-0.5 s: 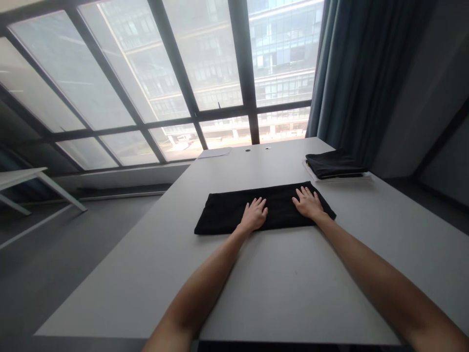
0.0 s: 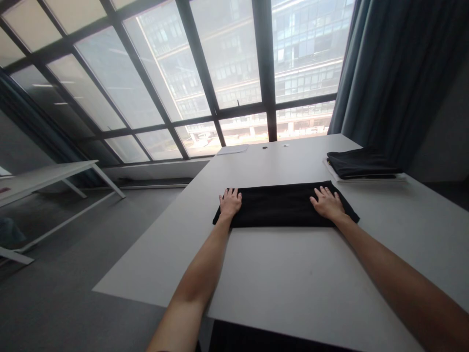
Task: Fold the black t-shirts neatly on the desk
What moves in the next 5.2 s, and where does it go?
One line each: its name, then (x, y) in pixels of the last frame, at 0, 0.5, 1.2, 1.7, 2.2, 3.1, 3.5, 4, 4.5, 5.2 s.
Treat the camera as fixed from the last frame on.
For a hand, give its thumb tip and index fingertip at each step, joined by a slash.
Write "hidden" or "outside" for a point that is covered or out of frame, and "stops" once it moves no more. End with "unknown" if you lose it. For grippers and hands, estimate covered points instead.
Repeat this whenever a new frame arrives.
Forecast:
left hand: (241, 195)/(238, 190) (279, 201)/(275, 192) unknown
right hand: (311, 196)/(315, 189) (302, 195)/(303, 185) (318, 188)/(322, 178) (316, 190)/(320, 181) (315, 193)/(318, 187) (313, 192)/(316, 182) unknown

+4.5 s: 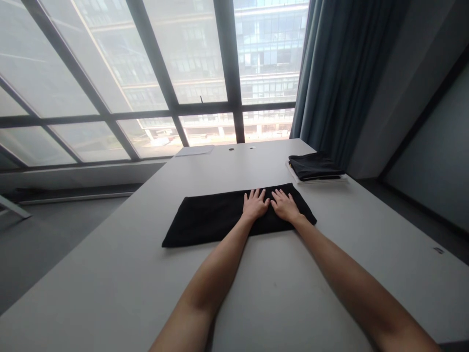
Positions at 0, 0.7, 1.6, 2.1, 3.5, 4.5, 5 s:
black t-shirt: (239, 212) (239, 212) (238, 214) (243, 212) (236, 214) (213, 214) (202, 219)
right hand: (271, 202)/(271, 193) (280, 190)/(284, 184) (294, 187)/(294, 186) (296, 195)/(301, 194) (279, 188)/(274, 190) (243, 220)/(241, 200) (241, 234)/(231, 214)

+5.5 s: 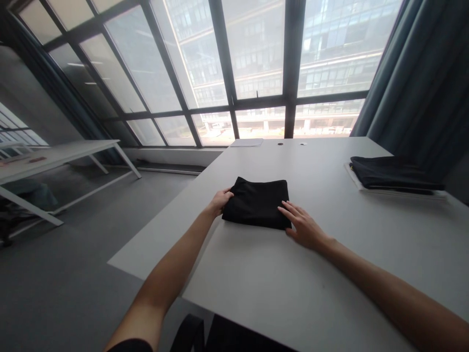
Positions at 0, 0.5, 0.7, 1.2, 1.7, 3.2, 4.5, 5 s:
left hand: (237, 196)/(239, 190) (238, 197)/(240, 189) (238, 196)/(240, 188) (239, 192)/(238, 182) (268, 210)/(268, 198) (242, 181)/(241, 176) (241, 183)/(239, 178) (232, 178)/(232, 176)
right hand: (289, 228)/(277, 207) (288, 228)/(276, 210) (286, 228)/(276, 211) (284, 228)/(276, 211) (277, 206)/(274, 195) (274, 185)/(276, 177) (285, 221)/(285, 209) (299, 222)/(297, 213)

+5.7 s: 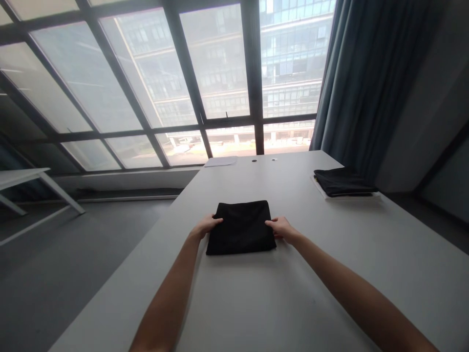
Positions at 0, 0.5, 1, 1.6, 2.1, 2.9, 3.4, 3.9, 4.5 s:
black t-shirt: (242, 227) (270, 220) (349, 221) (356, 242) stops
folded dark t-shirt: (344, 180) (344, 180) (344, 180) (344, 180) (342, 180) (345, 169) (341, 212) (337, 218) (334, 221)
folded white t-shirt: (351, 198) (351, 198) (351, 198) (351, 198) (348, 195) (353, 187) (350, 238) (347, 243) (348, 246)
left hand: (228, 220)/(223, 219) (245, 211)/(238, 199) (307, 214)/(293, 199) (321, 173)/(310, 178) (330, 175)/(322, 178) (327, 160)/(320, 163) (319, 202)/(312, 202) (317, 207)/(307, 203) (308, 211)/(298, 203)
right hand: (265, 224)/(267, 225) (287, 219)/(286, 214) (361, 226)/(362, 225) (364, 173)/(368, 179) (356, 177)/(360, 179) (362, 164)/(362, 165) (362, 205)/(364, 203) (359, 214)/(362, 212) (363, 213)/(365, 212)

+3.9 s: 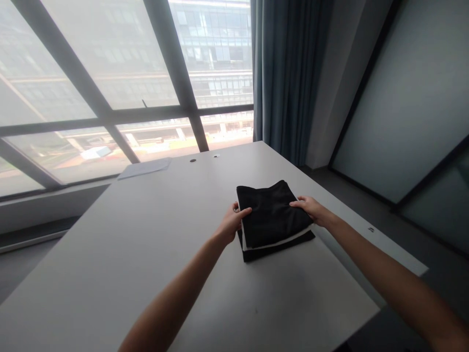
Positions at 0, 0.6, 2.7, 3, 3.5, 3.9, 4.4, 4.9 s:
folded dark t-shirt: (273, 213) (271, 217) (288, 204) (306, 196) (286, 187) (272, 217) (279, 218) (281, 240)
folded white and black garment: hidden hidden (264, 220) (253, 210) (193, 208) (195, 211) (225, 188) (277, 204)
left hand: (252, 210)/(245, 205) (245, 215)/(237, 207) (261, 218)/(246, 195) (244, 205)/(232, 182) (189, 199)/(171, 176) (189, 202)/(172, 178) (219, 174)/(203, 150) (262, 203)/(246, 185)
right hand: (289, 205)/(292, 201) (292, 202)/(294, 201) (297, 206)/(293, 200) (323, 189)/(315, 183) (282, 215)/(268, 194) (266, 214)/(265, 201) (291, 184)/(286, 187) (289, 194)/(284, 190)

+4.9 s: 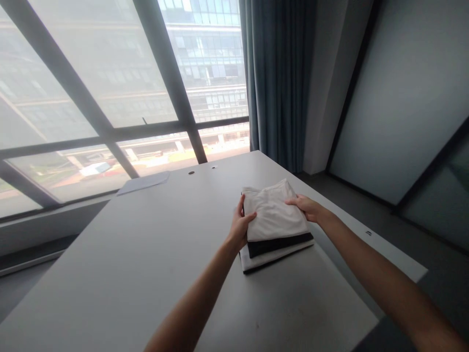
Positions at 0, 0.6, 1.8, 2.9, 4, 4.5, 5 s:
folded white and black garment: (274, 212) (275, 220) (272, 221) (268, 225) (268, 225) (268, 225) (270, 219)
left hand: (259, 212)/(244, 195) (259, 225)/(247, 205) (255, 216)/(251, 217) (264, 220)/(259, 206) (239, 330)/(239, 289) (234, 296)/(227, 260) (254, 269)/(256, 234)
right hand: (285, 202)/(281, 198) (282, 209)/(281, 202) (288, 208)/(286, 209) (272, 212)/(272, 199) (250, 333)/(233, 296) (288, 245)/(288, 221) (292, 246)/(287, 225)

